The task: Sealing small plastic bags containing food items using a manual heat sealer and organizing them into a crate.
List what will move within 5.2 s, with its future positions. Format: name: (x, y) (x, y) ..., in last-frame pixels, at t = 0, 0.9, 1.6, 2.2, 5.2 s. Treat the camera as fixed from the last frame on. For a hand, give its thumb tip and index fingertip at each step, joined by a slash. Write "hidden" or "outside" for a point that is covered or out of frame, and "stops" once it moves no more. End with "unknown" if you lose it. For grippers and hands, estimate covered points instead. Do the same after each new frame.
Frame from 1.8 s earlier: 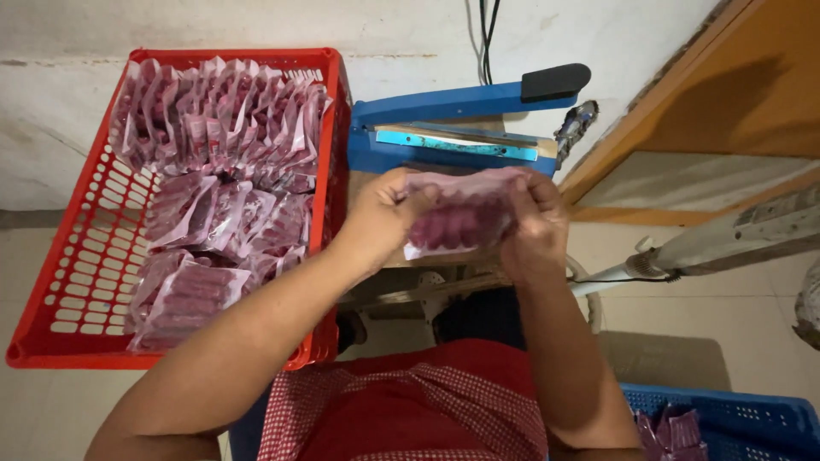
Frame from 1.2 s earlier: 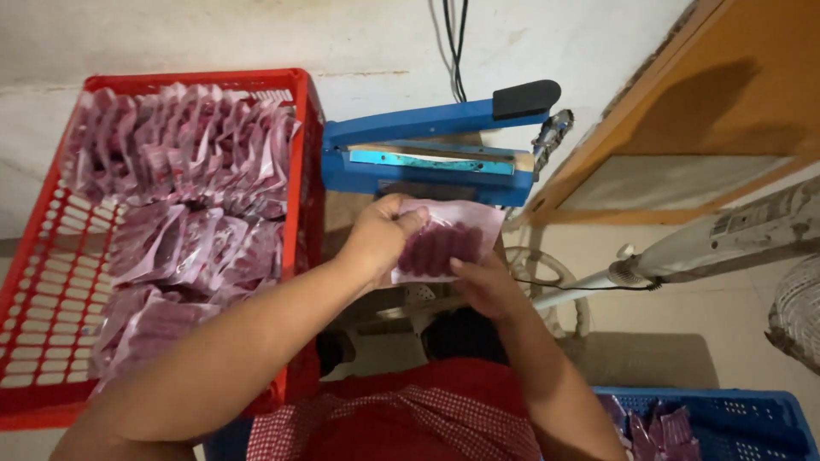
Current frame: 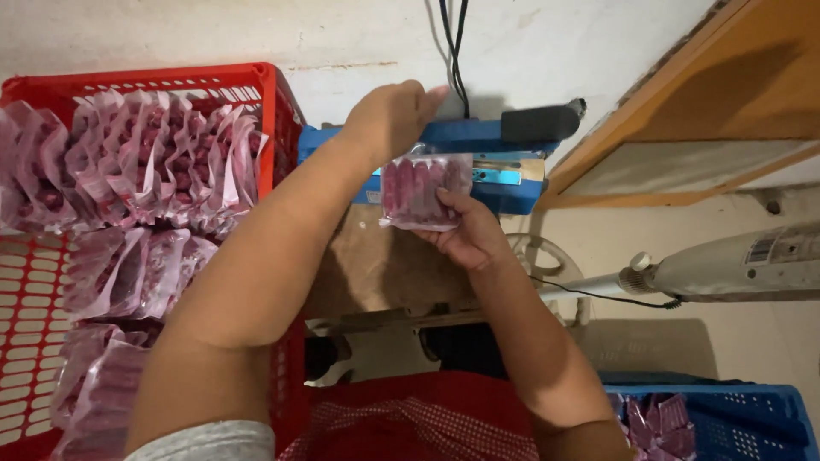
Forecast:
blue heat sealer lever with black grip: (448, 133) (457, 141) (432, 161) (438, 155) (401, 158)
pink plastic bag of sausages: (425, 191) (425, 201) (438, 212) (424, 209) (366, 297)
left hand: (435, 101)/(423, 106) (518, 89)/(482, 111) (491, 117)/(487, 120) (475, 62)/(480, 97) (190, 299)/(191, 288)
right hand: (438, 192)/(424, 181) (438, 193)/(427, 191) (452, 204)/(433, 203) (437, 208)/(423, 200) unknown

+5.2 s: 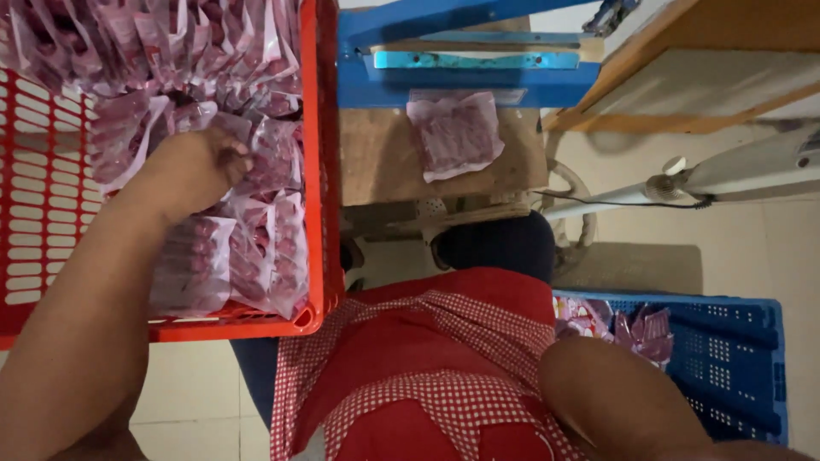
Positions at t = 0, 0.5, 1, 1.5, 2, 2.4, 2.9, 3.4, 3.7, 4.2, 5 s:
blue heat sealer lever with black grip: (480, 10) (480, 10) (480, 10) (480, 10) (480, 10) (480, 10) (480, 10) (480, 10) (480, 10) (480, 10) (463, 33)
pink plastic bag of sausages: (272, 154) (271, 152) (262, 158) (255, 70) outside outside (608, 23) (540, 116) (539, 108) (481, 67) (504, 93)
left hand: (243, 165)/(240, 157) (283, 150)/(291, 114) (281, 148)/(280, 134) (201, 20)/(190, 25) outside outside outside (504, 46)/(501, 85) (509, 123)/(509, 97) outside outside

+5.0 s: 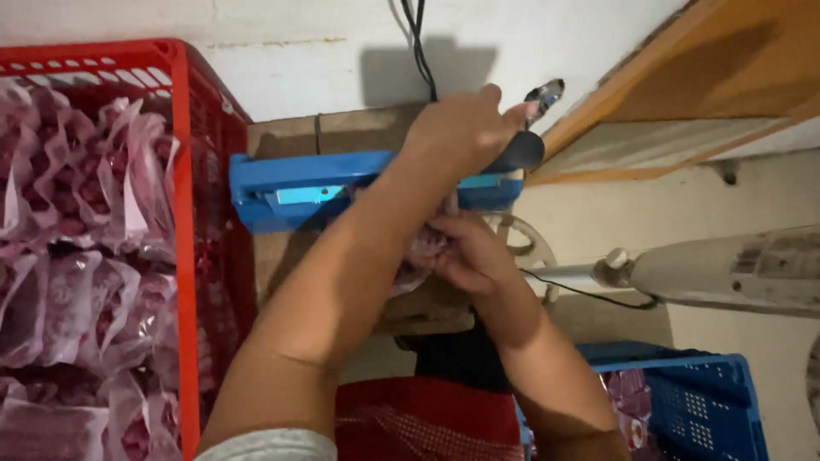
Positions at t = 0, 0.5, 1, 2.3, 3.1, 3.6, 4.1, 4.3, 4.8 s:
blue heat sealer lever with black grip: (384, 164) (379, 160) (411, 149) stops
pink plastic bag of sausages: (433, 224) (425, 219) (403, 201) (339, 276) (349, 323) stops
pink plastic bag of sausages: hidden hidden hidden outside (84, 358) (400, 314) (454, 312) (464, 323) (471, 346)
left hand: (528, 108)/(496, 111) (523, 100)/(485, 105) (546, 20)/(510, 1) (4, 370)/outside (28, 375)/(48, 398) (320, 347)/(301, 264) (432, 268)/(428, 242) (470, 332)/(443, 282) (463, 308)/(442, 278)
right hand: (426, 220)/(425, 200) (418, 202)/(413, 201) (419, 202)/(417, 198) (375, 308)/(379, 278) outside/(134, 307) (398, 339)/(390, 275) (548, 284)/(523, 282) (533, 273)/(515, 274) (547, 396)/(490, 316)

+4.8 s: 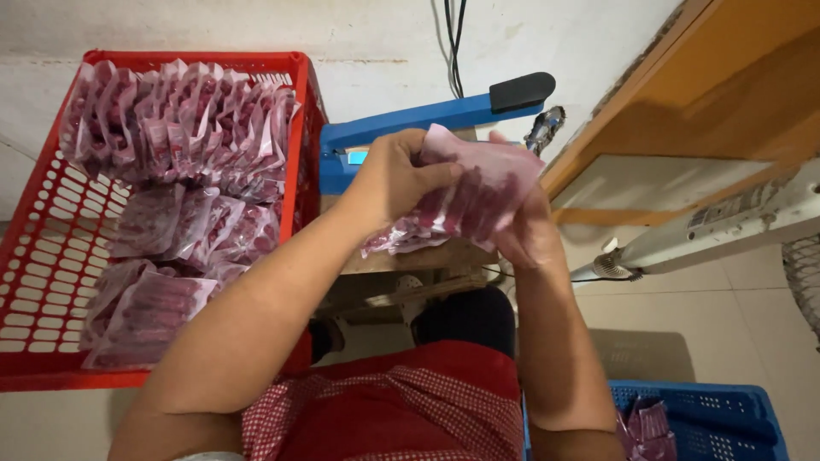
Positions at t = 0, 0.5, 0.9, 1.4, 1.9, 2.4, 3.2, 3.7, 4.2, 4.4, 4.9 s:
blue heat sealer lever with black grip: (438, 114) (438, 114) (438, 114) (438, 114) (456, 117) (436, 146) (444, 138) (451, 115) stops
pink plastic bag of sausages: (471, 186) (461, 204) (451, 208) (435, 172) (453, 175) (448, 199) (448, 181) (442, 170) (394, 201) (389, 200) (381, 205)
pink plastic bag of sausages: (146, 222) (146, 222) (146, 222) (146, 222) (146, 222) (146, 222) (146, 222) hidden hidden hidden (167, 206)
left hand: (468, 176)/(457, 163) (452, 184)/(449, 180) (435, 177)/(434, 189) (398, 166)/(390, 163) (563, 51)/(535, 70) (543, 108)/(518, 121) (523, 57)/(520, 92) (475, 20)/(470, 38) (177, 164)/(182, 168) (171, 215)/(170, 200) (166, 234)/(162, 226)
right hand: (508, 172)/(481, 148) (463, 224)/(468, 198) (456, 209)/(454, 200) (444, 172)/(436, 180) (449, 175)/(439, 174) (447, 191)/(445, 191) (441, 183)/(440, 178) (448, 178)/(447, 177) (401, 207)/(416, 170) (402, 210)/(412, 166) (402, 232)/(411, 193)

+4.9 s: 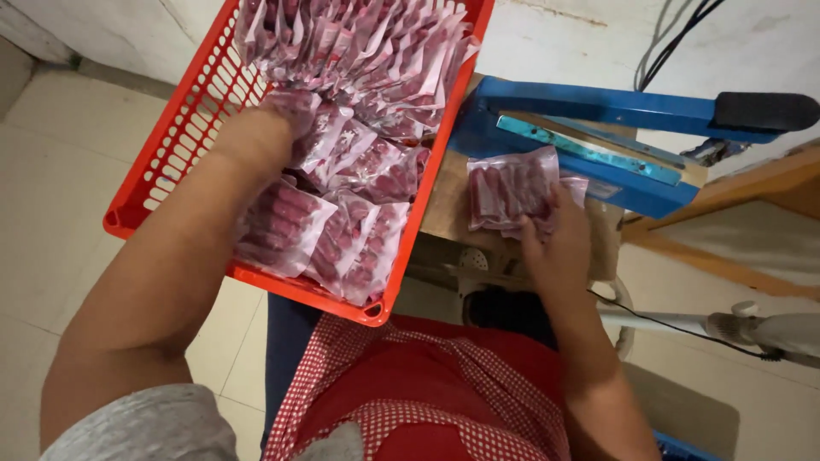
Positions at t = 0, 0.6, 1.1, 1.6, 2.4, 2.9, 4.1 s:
pink plastic bag of sausages: (515, 186) (522, 206) stops
pink plastic bag of sausages: (290, 113) (437, 117) (592, 205) (612, 216) (635, 240) (613, 245) (608, 163)
left hand: (286, 142)/(283, 132) (398, 111)/(395, 124) (569, 176)/(576, 134) (571, 193)/(599, 177) (587, 224)/(576, 212) (595, 217)/(612, 212) (605, 128)/(613, 116)
right hand: (521, 220)/(551, 183) (421, 216)/(480, 112) (568, 219)/(594, 212) (592, 245)/(609, 229) (674, 239)/(660, 210) (692, 236)/(655, 243) (618, 164)/(604, 168)

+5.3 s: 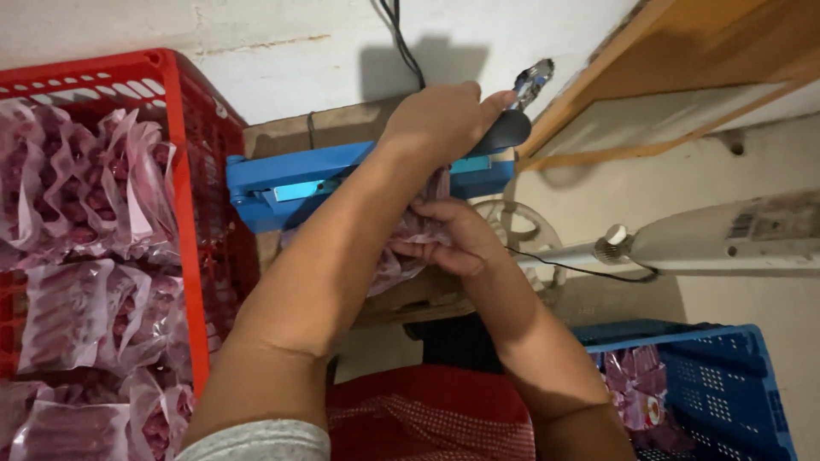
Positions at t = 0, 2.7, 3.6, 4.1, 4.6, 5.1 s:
blue heat sealer lever with black grip: (378, 156) (397, 127) stops
pink plastic bag of sausages: (423, 211) (337, 283) stops
pink plastic bag of sausages: (64, 316) (90, 299) (62, 306) (247, 228) (305, 269) (296, 269)
left hand: (484, 108)/(498, 97) (80, 360)/(77, 357) outside (209, 344)/(218, 329) (199, 301)/(200, 264) (216, 287)/(211, 277)

